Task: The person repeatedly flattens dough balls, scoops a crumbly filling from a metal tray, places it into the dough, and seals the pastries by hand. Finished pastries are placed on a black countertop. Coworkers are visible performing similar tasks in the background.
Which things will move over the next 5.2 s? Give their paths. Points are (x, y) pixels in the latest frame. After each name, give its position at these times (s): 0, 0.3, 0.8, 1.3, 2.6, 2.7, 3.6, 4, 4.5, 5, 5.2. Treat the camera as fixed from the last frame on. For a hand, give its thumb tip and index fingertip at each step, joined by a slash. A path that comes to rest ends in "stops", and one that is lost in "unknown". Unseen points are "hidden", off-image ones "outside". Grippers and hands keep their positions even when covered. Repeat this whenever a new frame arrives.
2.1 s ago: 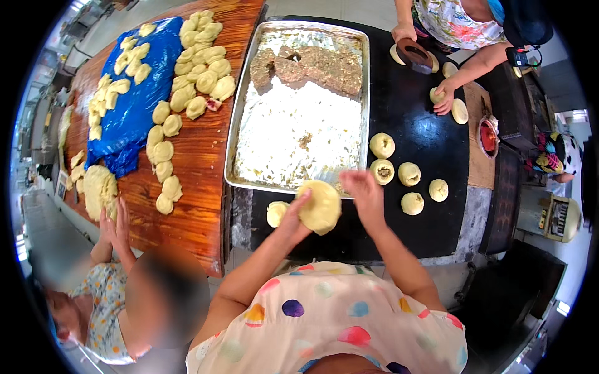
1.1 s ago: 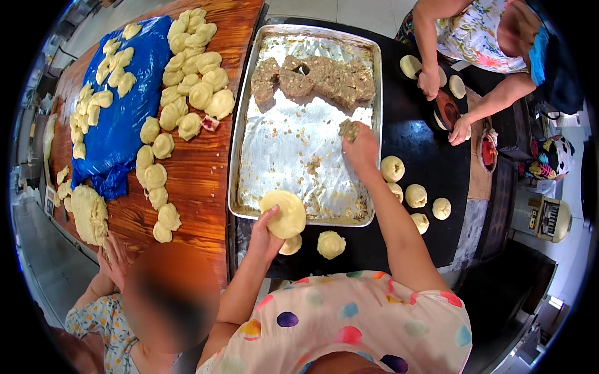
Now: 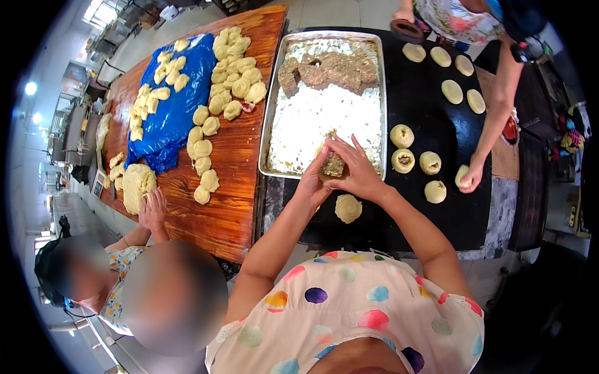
flat dough wrapper shaped into a pastry: (332, 170) (367, 165) (373, 163) (358, 168) (346, 173) (342, 170) (338, 165) (354, 158) (360, 160) (361, 164) (369, 152)
chunk of brown crumbly filling: (333, 165) (367, 163) (375, 168) (357, 166) (345, 174) (339, 168) (333, 162) (354, 155) (360, 154) (360, 156) (370, 147)
left hand: (321, 147)/(335, 144) (351, 148)/(367, 143) (375, 158)/(371, 148) (340, 149)/(349, 144) (329, 149)/(343, 143) (320, 150)/(341, 145) (318, 142)/(339, 142) (314, 136)/(343, 133) (341, 127)/(361, 131) (349, 135)/(363, 136) (351, 124)/(364, 126)
right hand: (328, 177)/(333, 140) (396, 154)/(381, 137) (389, 153)/(383, 139) (373, 147)/(365, 134) (351, 156)/(347, 146) (354, 154)/(343, 145) (344, 152)/(334, 140) (368, 137)/(350, 140) (387, 124)/(353, 124) (370, 151)/(359, 138) (351, 171)/(378, 125)

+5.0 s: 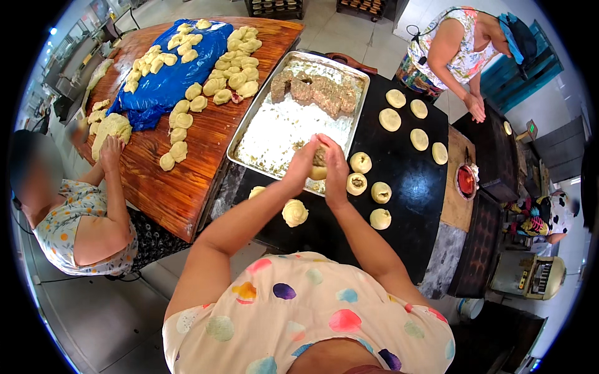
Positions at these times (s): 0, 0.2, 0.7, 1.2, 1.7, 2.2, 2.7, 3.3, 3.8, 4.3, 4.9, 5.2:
flat dough wrapper shaped into a pastry: (318, 163) (328, 154) (328, 167) (341, 176) (346, 171) (348, 178) (347, 175) (342, 180) (335, 188) (341, 193) (414, 179) (422, 181)
chunk of brown crumbly filling: (319, 156) (330, 150) (328, 162) (341, 176) (345, 168) (349, 177) (352, 170) (352, 174) hidden hidden hidden hidden
left hand: (315, 135)/(327, 143) (320, 124)/(331, 134) (337, 168)/(336, 149) (343, 168)/(347, 156) (346, 161)/(352, 153) (351, 176)/(354, 165) (341, 139)/(353, 138) (326, 143)/(348, 148) (330, 139)/(361, 167) (332, 167)/(342, 169) (289, 213)/(288, 212) (291, 221)/(283, 207)
right hand: (329, 151)/(323, 140) (308, 165)/(341, 133) (310, 179)/(341, 141) (323, 185)/(345, 143) (325, 181)/(349, 143) (330, 180)/(340, 157) (347, 157)/(348, 138) (334, 164)/(342, 165) (332, 178)/(335, 150) (353, 184)/(343, 178) (431, 174)/(421, 168) (421, 186)/(430, 188)

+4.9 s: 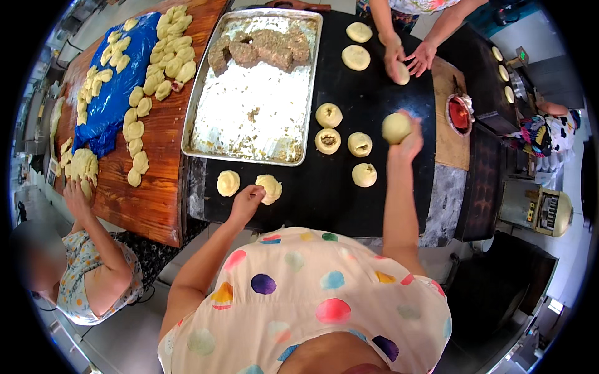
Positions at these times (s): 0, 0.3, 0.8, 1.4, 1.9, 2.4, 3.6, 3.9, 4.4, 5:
flat dough wrapper shaped into a pastry: (396, 128) (409, 125) stops
round filled pastry: (364, 175) (364, 175) (359, 178) (413, 154) stops
pale yellow dough ball: (269, 189) (270, 187) (276, 195) (344, 199) (335, 200) (340, 197) (339, 194) (331, 202) (286, 197) (250, 181)
left hand: (263, 191)/(264, 188) (269, 196)/(258, 183) (276, 195)/(267, 191) (324, 205)/(322, 206) (302, 194)/(302, 198) (285, 195)/(289, 198) (306, 200)/(308, 203) (319, 201)/(317, 194) (279, 187)/(289, 184) (238, 172)/(247, 168)
right hand: (417, 119)/(404, 113) (409, 129)/(420, 129) (352, 183)/(367, 164) (361, 173)/(373, 165) (335, 177)/(355, 165) (352, 164)/(374, 159) (349, 194)/(354, 194) (329, 205)/(336, 202) (317, 102)/(320, 94) (283, 80)/(298, 72)

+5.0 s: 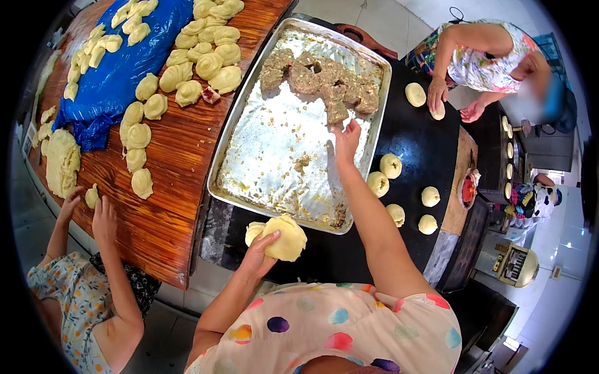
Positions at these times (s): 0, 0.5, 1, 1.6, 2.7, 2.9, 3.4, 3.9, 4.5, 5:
pale yellow dough ball: (284, 238) (284, 231) (284, 199) (349, 212) (330, 227) (328, 230) (312, 221) (330, 210) (325, 215) (334, 213)
chunk of brown crumbly filling: (336, 111) (314, 153) (310, 170) (355, 226) (332, 239) (334, 239) (316, 229) (336, 217) (328, 223) (340, 223)
left hand: (277, 232)/(283, 225) (275, 224)/(282, 216) (274, 188)/(285, 182) (336, 194)/(346, 187) (307, 196)/(330, 190) (313, 193)/(333, 193) (299, 180)/(321, 187) (320, 169)/(318, 166) (315, 186)/(326, 188) (315, 182)/(330, 178)
right hand: (331, 126)/(346, 120) (316, 162)/(321, 140) (302, 176)/(316, 145) (382, 202)/(362, 181) (363, 205)/(345, 190) (342, 210)/(329, 200) (337, 209)/(323, 197) (356, 190)/(337, 184) (347, 191)/(329, 174) (353, 194)/(338, 188)

